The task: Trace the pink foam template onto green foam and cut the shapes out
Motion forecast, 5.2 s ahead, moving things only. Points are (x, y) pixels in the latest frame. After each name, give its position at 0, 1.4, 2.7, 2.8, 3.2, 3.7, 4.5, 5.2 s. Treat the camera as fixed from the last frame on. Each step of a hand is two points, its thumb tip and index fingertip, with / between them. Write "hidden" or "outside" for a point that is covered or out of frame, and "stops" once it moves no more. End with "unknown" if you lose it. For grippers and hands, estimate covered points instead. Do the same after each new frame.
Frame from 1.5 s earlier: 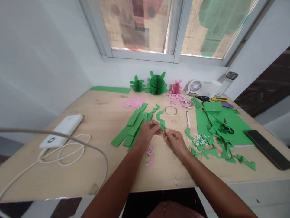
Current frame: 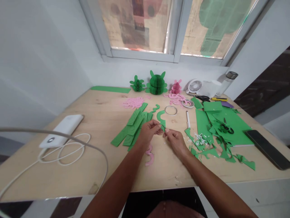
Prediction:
green wavy foam cutout: (161, 120) (161, 120) (162, 121) (162, 121) (162, 124) (161, 123) (167, 127) (162, 118)
small black thread snips: (165, 131) (165, 131) hidden hidden (174, 128) (173, 128) (176, 127) (168, 130)
left hand: (163, 126)/(160, 128) (163, 125)/(160, 127) (165, 126)/(161, 127) (166, 126)/(162, 128) (166, 127)/(163, 127) (166, 131)/(164, 132) (166, 132)/(163, 133) (160, 124)/(157, 126)

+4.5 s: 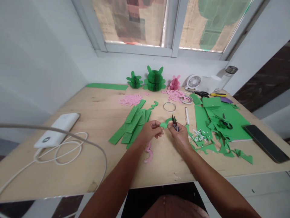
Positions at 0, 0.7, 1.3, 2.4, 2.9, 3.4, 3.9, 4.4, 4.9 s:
green wavy foam cutout: (166, 124) (160, 115) (164, 118) stops
small black thread snips: (175, 124) (166, 127) stops
left hand: (164, 129)/(161, 130) (158, 121)/(155, 123) (160, 123)/(159, 125) stops
right hand: (167, 125)/(168, 128) (167, 123)/(162, 132) (165, 124)/(162, 133) (165, 123)/(167, 135) (165, 123)/(168, 134) (166, 123)/(168, 134) (165, 123)/(169, 134) (165, 123)/(167, 134) (165, 123)/(165, 134)

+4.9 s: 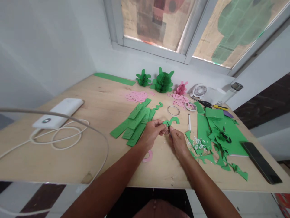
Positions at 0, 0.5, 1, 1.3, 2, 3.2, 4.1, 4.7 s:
green wavy foam cutout: (170, 122) (170, 122) (170, 123) (170, 123) (169, 124) (168, 124) (179, 131) (179, 131)
small black thread snips: (169, 130) (169, 130) (169, 130) (169, 131) (169, 130) (169, 131) (169, 129) (199, 127)
left hand: (168, 126)/(166, 128) (168, 126)/(165, 128) (167, 126)/(165, 128) (166, 126)/(165, 127) (167, 125)/(165, 126) (167, 126)/(163, 128) (166, 125)/(163, 127) (170, 135)/(173, 135)
right hand: (170, 126)/(168, 137) (170, 127)/(168, 137) (170, 127)/(168, 137) (169, 127)/(167, 137) (169, 127)/(166, 137) (170, 127)/(166, 137) (171, 127)/(166, 136) (206, 124)/(192, 124)

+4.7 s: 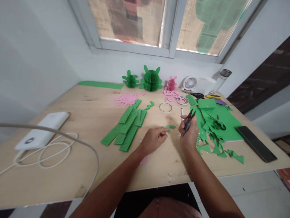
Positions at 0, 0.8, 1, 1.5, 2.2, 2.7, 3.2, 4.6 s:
green wavy foam cutout: (171, 127) (168, 126) (167, 121) (166, 124) (160, 124) (159, 122) (160, 122) (162, 127)
small black thread snips: (189, 121) (186, 120) (185, 120) (180, 119) (174, 127) (175, 122) (177, 121) (164, 126)
left hand: (162, 133)/(166, 132) (159, 131)/(161, 131) (158, 126)/(159, 127) (160, 126)/(162, 127) (160, 125)/(155, 117) (156, 123)/(150, 113) (156, 123)/(152, 117) (158, 124)/(156, 125)
right hand: (194, 116)/(182, 118) (191, 116)/(179, 118) (184, 116)/(179, 118) (172, 120)/(174, 123) (166, 126)/(167, 128) (168, 122)/(169, 120) (168, 122)/(169, 124) (160, 129)/(157, 130)

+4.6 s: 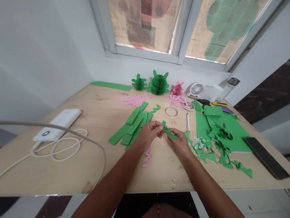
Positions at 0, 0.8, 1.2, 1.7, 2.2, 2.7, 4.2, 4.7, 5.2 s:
green wavy foam cutout: (169, 131) (164, 127) (163, 127) (164, 126) (167, 127) (171, 128) (167, 128) (164, 130) (159, 135)
small black thread snips: (170, 131) (168, 129) (169, 129) (171, 130) (173, 132) (175, 134) (183, 126) (187, 123) (182, 126)
left hand: (166, 127)/(163, 129) (167, 128)/(165, 128) (167, 130)/(163, 128) (167, 129)/(164, 129) (167, 129)/(164, 128) (168, 129)/(165, 129) (163, 124)/(161, 125) (159, 125)/(158, 127) (151, 123)/(153, 122)
right hand: (166, 133)/(163, 134) (166, 132)/(164, 134) (167, 131)/(164, 132) (167, 131)/(164, 132) (168, 131)/(165, 134) (170, 131)/(169, 139) (176, 125)/(179, 133) (181, 124)/(179, 126) (176, 126)/(175, 128)

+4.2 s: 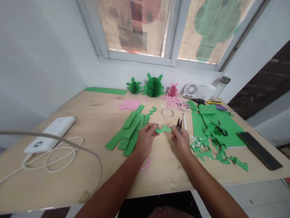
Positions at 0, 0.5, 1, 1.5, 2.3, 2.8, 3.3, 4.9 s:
green wavy foam cutout: (164, 129) (161, 132) (160, 139) stops
small black thread snips: (179, 126) (183, 123) (178, 126) (173, 130) (172, 130) (171, 130) (170, 131) (167, 132)
left hand: (158, 125)/(157, 126) (155, 126)/(155, 129) (147, 125)/(150, 124) (142, 122)/(144, 123) (144, 128)/(144, 124) (144, 124)/(144, 125) (136, 114)/(136, 114) unknown
right hand: (172, 126)/(175, 133) (177, 125)/(175, 127) (172, 126)/(171, 128) (167, 131)/(166, 133) (166, 132)/(165, 134) (166, 132)/(165, 135) (165, 132)/(164, 136) (163, 134)/(162, 138)

